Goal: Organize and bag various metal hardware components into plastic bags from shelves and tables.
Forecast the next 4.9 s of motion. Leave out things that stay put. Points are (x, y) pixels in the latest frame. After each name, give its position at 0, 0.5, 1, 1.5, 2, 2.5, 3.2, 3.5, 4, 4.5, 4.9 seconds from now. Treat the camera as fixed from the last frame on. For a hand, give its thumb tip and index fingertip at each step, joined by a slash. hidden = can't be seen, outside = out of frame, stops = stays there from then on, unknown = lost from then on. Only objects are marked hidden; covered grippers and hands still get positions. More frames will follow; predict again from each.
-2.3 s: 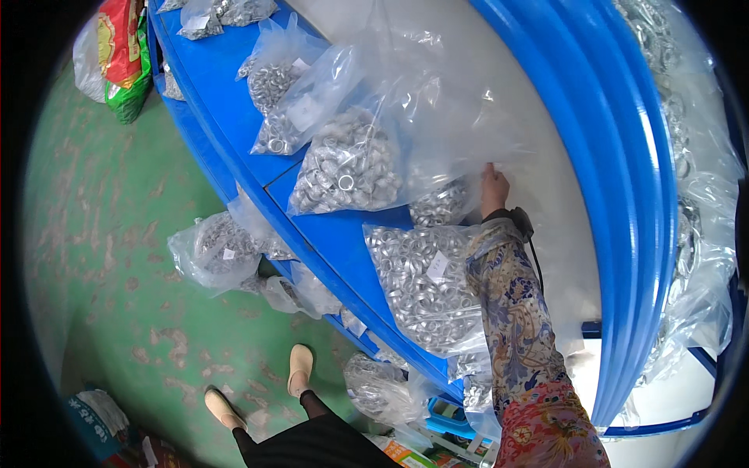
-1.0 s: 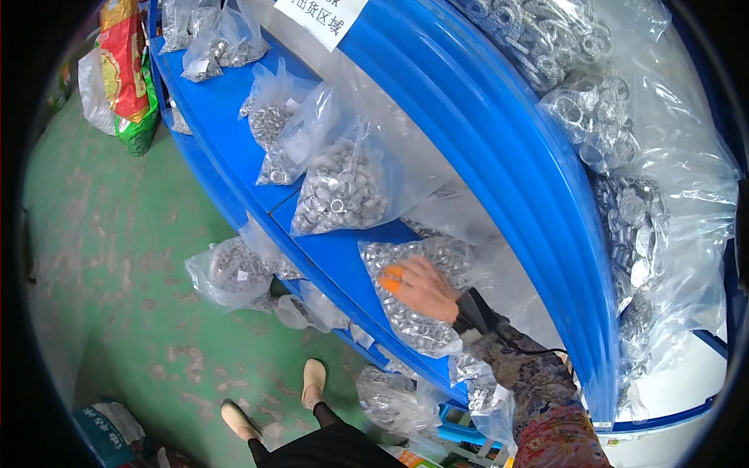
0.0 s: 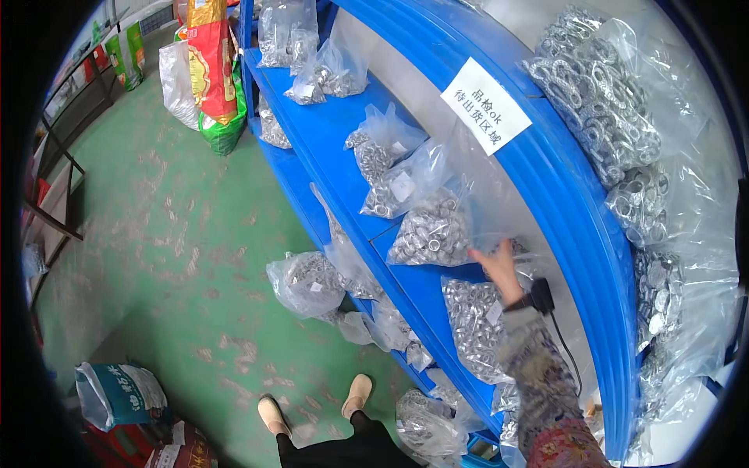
clear bag of round metal caps: (435, 228) (444, 212) (462, 198) stops
small labeled bag of metal rings: (398, 190) (398, 190) (398, 190) (401, 198) (399, 204) (373, 312) (553, 467) outside outside outside outside
clear bag of large metal rings: hidden hidden hidden hidden hidden hidden hidden hidden (669, 406) (669, 406) (644, 382)
left hand: outside outside (249, 431)/(252, 427) (240, 442)/(244, 439) (235, 439)/(239, 435) (309, 319)/(349, 316) outside/(509, 446) outside/(479, 423) outside outside outside
right hand: (470, 251)/(487, 227) (485, 169)/(477, 188) (484, 221)/(496, 213) (420, 188)/(426, 185) (434, 199)/(424, 196) (431, 279)/(407, 276) (628, 356)/(604, 345) (667, 395)/(652, 367) outside outside (665, 371)/(660, 370)

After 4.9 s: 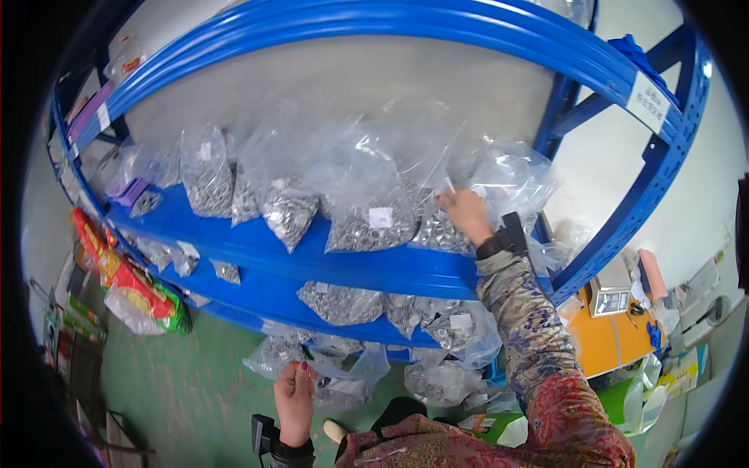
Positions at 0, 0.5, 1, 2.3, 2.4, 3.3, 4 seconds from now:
small labeled bag of metal rings: (348, 383) (322, 377) (285, 400) (254, 407) (249, 400) (325, 274) (301, 274)
clear bag of large metal rings: (442, 220) (378, 272) (292, 368) hidden hidden hidden hidden
left hand: (303, 365)/(313, 380) (289, 376)/(303, 392) (247, 380)/(265, 392) (224, 392)/(233, 398) (210, 387)/(218, 390) (257, 443)/(258, 444) (257, 441)/(257, 441)
right hand: (439, 197)/(449, 197) (412, 217)/(392, 221) (308, 340)/(299, 344) (266, 408)/(259, 392) (257, 391)/(254, 385) (356, 250)/(355, 251) (315, 288)/(306, 288)

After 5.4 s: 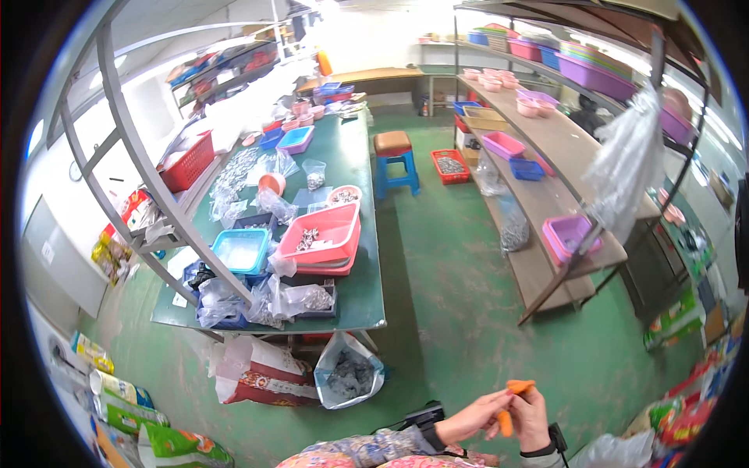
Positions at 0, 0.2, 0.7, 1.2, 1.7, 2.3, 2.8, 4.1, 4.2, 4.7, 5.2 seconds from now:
small bag of shiny metal hoops: hidden hidden hidden hidden hidden hidden hidden (518, 217) (519, 218) (475, 191) (423, 200)
left hand: (509, 396)/(519, 395) (491, 326)/(500, 321) (477, 190)/(488, 191) (405, 148)/(412, 148) (324, 184)/(316, 199) (301, 193)/(300, 197) (287, 208)/(282, 206) (433, 195)/(433, 198) (433, 197)/(433, 200) (448, 185)/(452, 195) (419, 197)/(423, 199)
right hand: (512, 397)/(512, 385) (493, 325)/(486, 318) (486, 194)/(481, 192) (430, 146)/(424, 148) (429, 131)/(427, 134) (418, 135)/(417, 138) (413, 143)/(412, 147) (519, 219)/(528, 214) (521, 220)/(529, 216) (479, 194)/(479, 193) (504, 234)/(519, 235)

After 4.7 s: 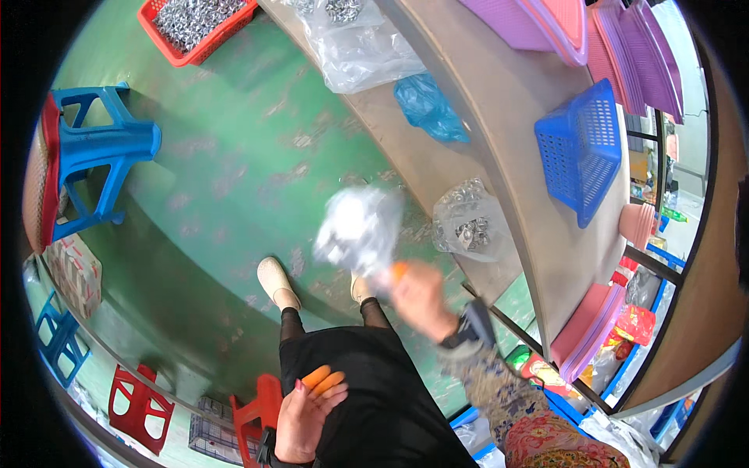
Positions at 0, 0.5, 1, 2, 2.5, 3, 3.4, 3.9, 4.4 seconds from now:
small bag of shiny metal hoops: (357, 230) (262, 391) (283, 414) (444, 463) (510, 432) (494, 426) (488, 442) (485, 460) outside
large clear bag of small metal hardware: (470, 221) (470, 221) (462, 211) outside outside outside outside outside (445, 467)
left hand: (299, 381)/(324, 371) (268, 423)/(277, 418) (309, 441)/(310, 446) (445, 461)/(438, 460) (506, 433)/(503, 435) (504, 422)/(500, 424) (488, 442)/(489, 441) (490, 463)/(486, 463) outside
right hand: (389, 279)/(389, 278) (460, 297)/(491, 287) (453, 226)/(448, 222) outside outside outside outside outside outside

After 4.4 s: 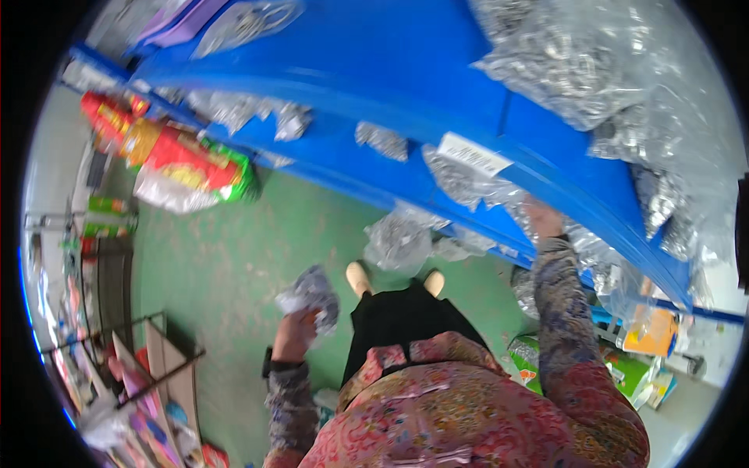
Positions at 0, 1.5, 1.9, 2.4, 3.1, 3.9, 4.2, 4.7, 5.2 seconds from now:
small bag of shiny metal hoops: (310, 298) (540, 284) (533, 249) (499, 183) (468, 155) (512, 166) (509, 163) (520, 135) (511, 130)
large clear bag of small metal hardware: (462, 181) (449, 171) stops
left hand: (304, 308)/(318, 310) (411, 312)/(410, 309) (396, 357)/(397, 353) (376, 395)/(376, 392) (417, 392)/(416, 390) (411, 393)/(411, 390) (415, 392)/(414, 390) (415, 407)/(415, 407) (416, 406)/(414, 404)
right hand: (533, 204)/(531, 194) (554, 280)/(549, 276) (559, 240)/(550, 244) (536, 168)/(541, 160) (504, 130)/(506, 123) (537, 144)/(538, 139) (542, 153)/(542, 146) (550, 111)/(549, 108) (546, 114)/(541, 112)

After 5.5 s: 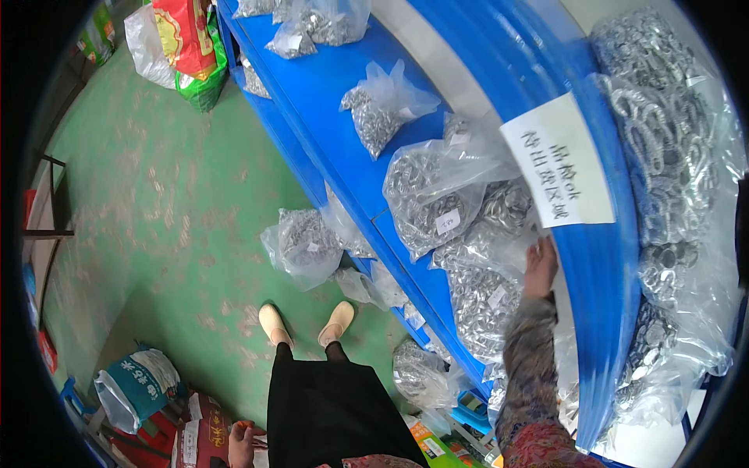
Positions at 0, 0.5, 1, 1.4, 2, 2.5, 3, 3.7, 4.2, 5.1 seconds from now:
large clear bag of small metal hardware: (429, 197) (425, 202) (435, 207) (446, 187) (446, 187) (446, 187) (446, 187) hidden hidden hidden
small bag of tiny metal fittings: (382, 110) (382, 110) (382, 110) (382, 110) (382, 110) (376, 105) (357, 78) hidden hidden hidden
left hand: (248, 428)/(247, 424) (242, 432)/(244, 427) (241, 438)/(239, 433) (228, 422)/(233, 421) (215, 435)/(220, 431) (174, 412)/(178, 407) (139, 314)/(163, 316) unknown
right hand: (549, 242)/(546, 238) (447, 192)/(461, 188) (470, 200)/(483, 198) (387, 206)/(394, 183) (395, 210)/(404, 179) (390, 118)/(402, 129) (199, 275)/(197, 259) unknown

